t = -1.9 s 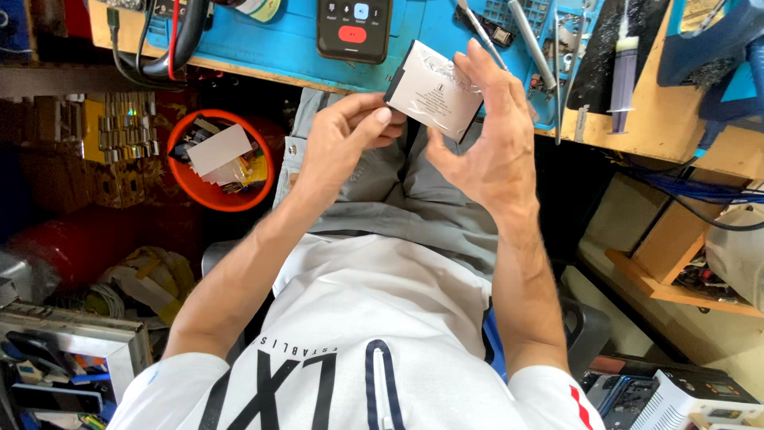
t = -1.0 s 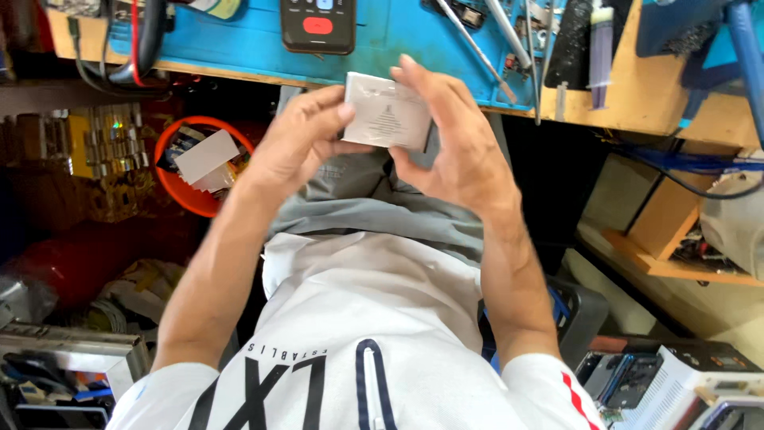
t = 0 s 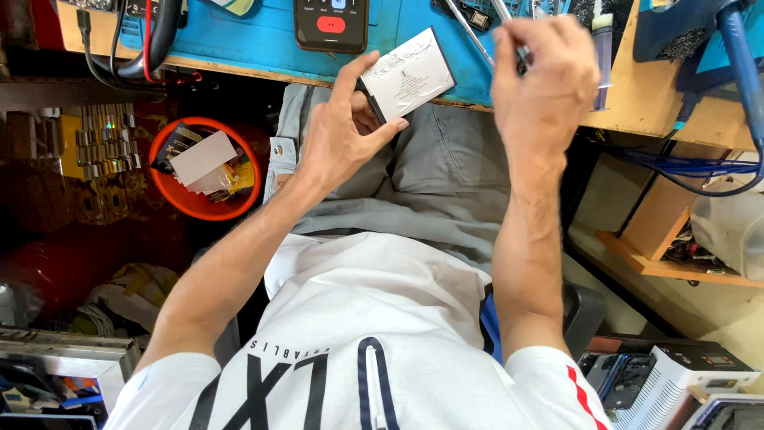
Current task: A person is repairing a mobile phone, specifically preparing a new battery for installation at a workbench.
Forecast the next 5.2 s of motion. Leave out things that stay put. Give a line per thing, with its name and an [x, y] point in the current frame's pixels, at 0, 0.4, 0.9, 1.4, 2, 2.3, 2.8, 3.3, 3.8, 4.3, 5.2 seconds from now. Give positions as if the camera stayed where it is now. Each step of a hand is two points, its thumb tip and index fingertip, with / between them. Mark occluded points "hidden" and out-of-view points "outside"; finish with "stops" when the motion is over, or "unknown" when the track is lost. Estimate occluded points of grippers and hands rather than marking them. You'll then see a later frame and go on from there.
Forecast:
grey metal screwdriver: [511, 24] [512, 21] [516, 90] [496, 105] [412, 125] [405, 119] [426, 113] [453, 98] [458, 93] [439, 100] [400, 79]
right hand: [498, 33]/[497, 32] [509, 18]/[521, 31] [505, 109]/[492, 81] [476, 131]/[470, 128] [430, 139]/[425, 132] [433, 140]/[423, 134] [446, 133]/[435, 132] [464, 129]/[463, 95] [464, 131]/[465, 98] [446, 140]/[437, 102] [419, 102]/[409, 83]

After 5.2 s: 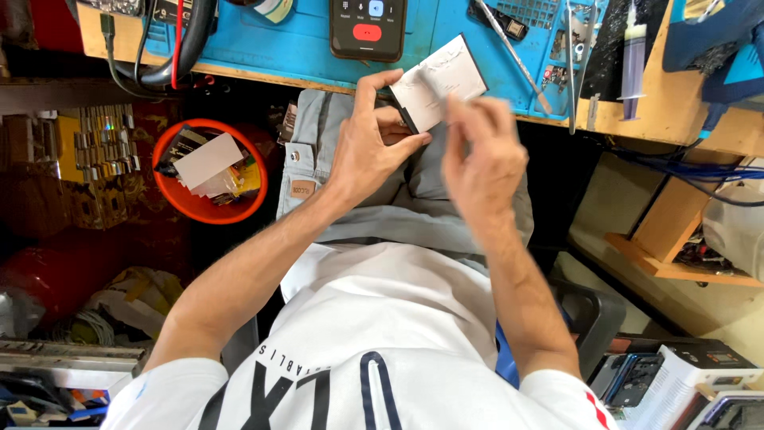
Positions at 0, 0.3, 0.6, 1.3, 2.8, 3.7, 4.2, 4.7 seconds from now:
grey metal screwdriver: [434, 93] [461, 75] [446, 85] [473, 70] [433, 95] [415, 112] [444, 99] [439, 93]
right hand: [454, 117]/[446, 98] [470, 110]/[459, 94] [473, 106]/[468, 87] [486, 96]/[485, 77] [445, 133]/[433, 111] [436, 135]/[426, 115] [460, 122]/[456, 100] [448, 130]/[441, 122]

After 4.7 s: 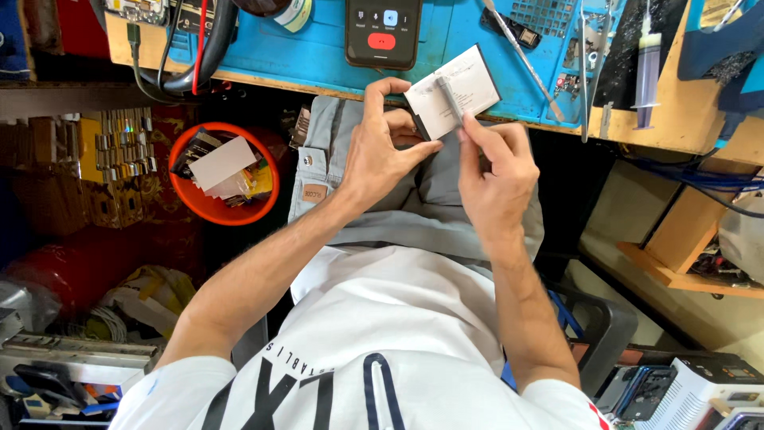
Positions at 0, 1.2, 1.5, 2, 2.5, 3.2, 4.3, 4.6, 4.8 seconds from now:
white phone battery with black edges: [451, 93] [452, 94] [453, 93] [453, 94] [452, 94] [451, 93] [459, 103] stops
grey metal screwdriver: [452, 102] [501, 120] [505, 130] [503, 106] [456, 106] [484, 85] [543, 73] [518, 70] [522, 70]
left hand: [437, 144]/[406, 84] [441, 145]/[409, 85] [444, 144]/[411, 82] [441, 145]/[408, 91] [441, 144]/[408, 92] [440, 146]/[406, 94] [421, 144]/[421, 97] stops
right hand: [460, 138]/[453, 130] [505, 138]/[511, 123] [505, 149]/[512, 135] [504, 129]/[507, 113] [471, 137]/[470, 118] [486, 126]/[482, 107] [515, 90]/[529, 59] [470, 85]/[481, 76] [467, 80]/[481, 79]

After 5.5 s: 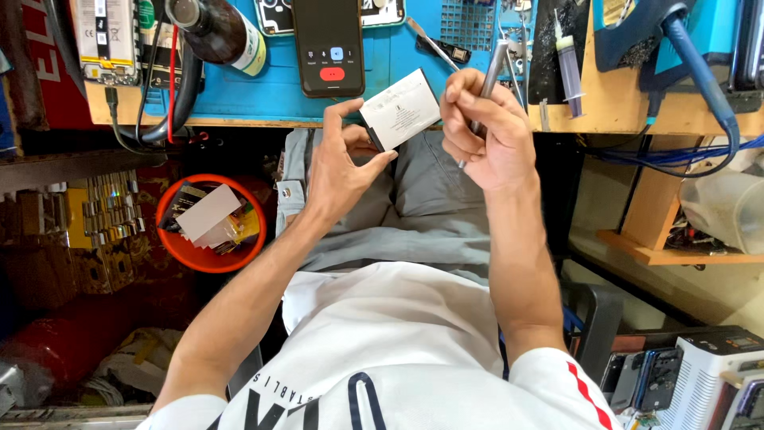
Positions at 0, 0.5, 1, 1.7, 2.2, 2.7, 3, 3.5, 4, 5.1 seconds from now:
white phone battery with black edges: [401, 110] [405, 93] [433, 107] [396, 110] [387, 109] [380, 109] [387, 114] [382, 106] [352, 102] [331, 134]
grey metal screwdriver: [487, 91] [352, 113] [338, 27] [648, 35] outside [626, 81] [489, 102] [457, 120] [419, 137] [378, 222]
black smartphone with call screen: [328, 45] [328, 45] [315, 39] [626, 22] outside outside hidden hidden hidden hidden
left hand: [393, 157]/[361, 106] [381, 150]/[349, 97] [382, 157]/[357, 130] [386, 156]/[358, 102] [375, 154]/[344, 101] [360, 143]/[331, 84] [363, 148]/[339, 83] [345, 127]/[325, 80] [322, 108]/[344, 108] [297, 145]/[357, 98]
right hand: [464, 93]/[459, 101] [367, 125]/[338, 98] [291, 80]/[360, 45] [552, 67]/[618, 24] [756, 53]/outside unknown

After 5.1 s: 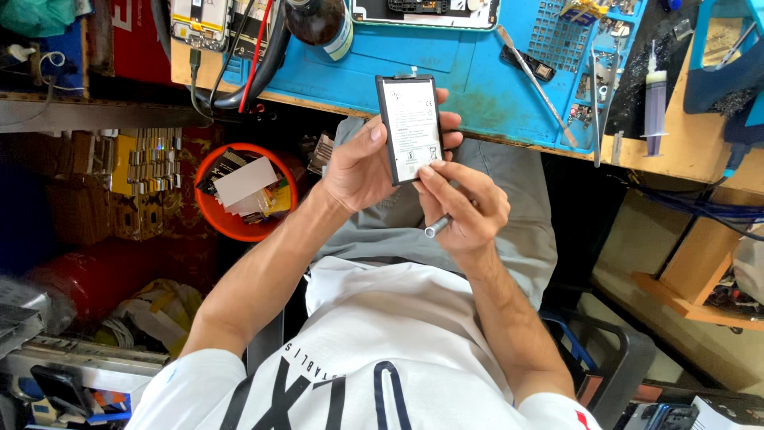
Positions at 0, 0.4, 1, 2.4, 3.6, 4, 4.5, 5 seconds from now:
white phone battery with black edges: [411, 128] [417, 133] [423, 107] [694, 39] hidden hidden hidden outside
grey metal screwdriver: [439, 225] [453, 218] [444, 178] [742, 69] [585, 9] [571, 74] [590, 55] [573, 48]
thin metal craft knife: [537, 87] [537, 87] [537, 87] [537, 87] [537, 87] [537, 87] [579, 12] [557, 1]
small black phone speaker module: [528, 64] [528, 64] [528, 64] [528, 64] [528, 64] [528, 64] [528, 64] [525, 33]
left hand: [381, 134]/[441, 96] [392, 143]/[444, 99] [423, 139]/[427, 89] [442, 149]/[458, 142] [430, 124]/[454, 144] stops
right hand: [421, 182]/[426, 175] [419, 189]/[435, 151] [432, 150]/[430, 131] [647, 76]/[676, 37] [603, 24]/[602, 15] [540, 91]/[560, 97] [566, 62]/[561, 67] [528, 50]/[542, 47]

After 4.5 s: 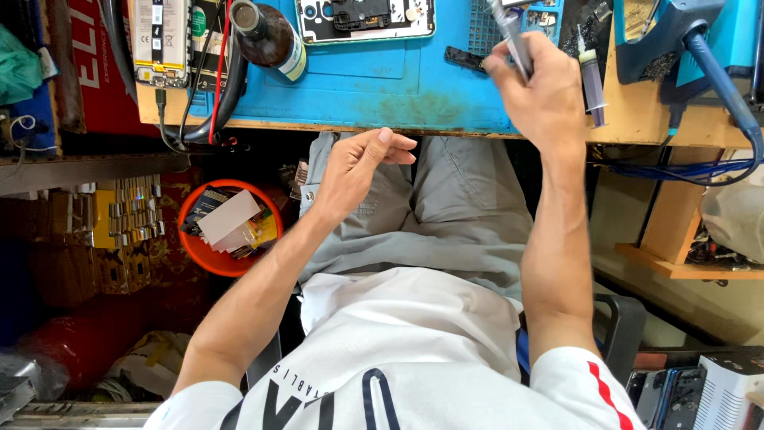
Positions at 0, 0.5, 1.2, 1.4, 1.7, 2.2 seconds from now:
grey metal screwdriver: [518, 50] [503, 46] [515, 11] [487, 49] [469, 16] [499, 26]
thin metal craft knife: [499, 14] [473, 10] [494, 6] [463, 18] outside [481, 30]
small black phone speaker module: [466, 59] [460, 40] [377, 1] stops
brown glass bottle: [270, 41] [270, 41] [270, 41] [270, 41] [270, 41] [284, 47]
left hand: [388, 133]/[414, 146] [385, 134]/[413, 146] [379, 145]/[403, 147] [295, 142]/[320, 122] [260, 85]/[189, 48] [304, 62]/outside
right hand: [499, 59]/[497, 65] [466, 54]/[477, 50] [491, 25]/[478, 20] [484, 54]/[483, 32] [469, 34]/[476, 28] [438, 88]/[440, 83]

